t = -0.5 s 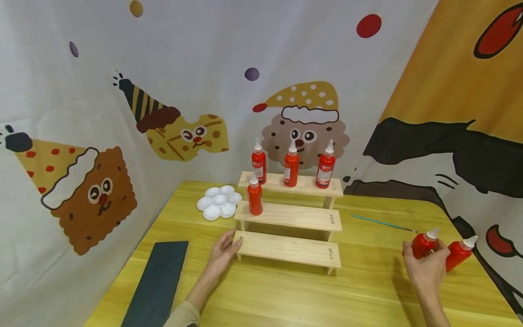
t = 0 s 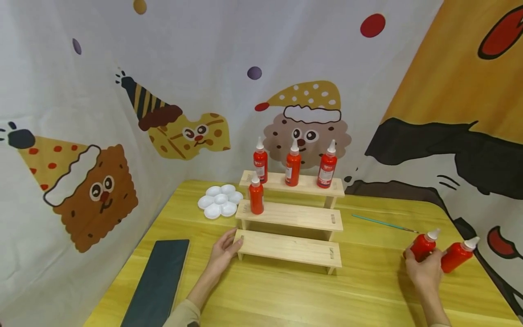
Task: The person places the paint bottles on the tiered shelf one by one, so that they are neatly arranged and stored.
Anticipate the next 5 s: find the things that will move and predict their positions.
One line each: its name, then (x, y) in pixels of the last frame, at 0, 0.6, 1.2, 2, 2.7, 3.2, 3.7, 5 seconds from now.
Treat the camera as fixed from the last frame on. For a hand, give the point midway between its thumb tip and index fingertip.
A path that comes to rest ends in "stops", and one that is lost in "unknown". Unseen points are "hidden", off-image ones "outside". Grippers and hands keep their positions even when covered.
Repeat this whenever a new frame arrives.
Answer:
red paint bottle with white nozzle: (423, 245) (417, 239) (400, 223) (354, 206) (306, 196) (290, 197) stops
right hand: (424, 250) (416, 241) (393, 223) (348, 207) (301, 201) (287, 201) (290, 202) (384, 214)

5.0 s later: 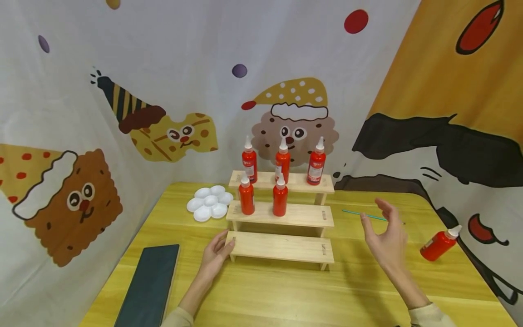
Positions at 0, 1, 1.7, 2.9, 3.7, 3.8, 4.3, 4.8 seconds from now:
red paint bottle with white nozzle: (439, 244) (439, 244) (439, 242) (435, 239) (410, 219) (406, 219) (379, 209) (343, 205)
right hand: (373, 209) (457, 220) (451, 230) (437, 237) (408, 218) (404, 216) (376, 207) (343, 203)

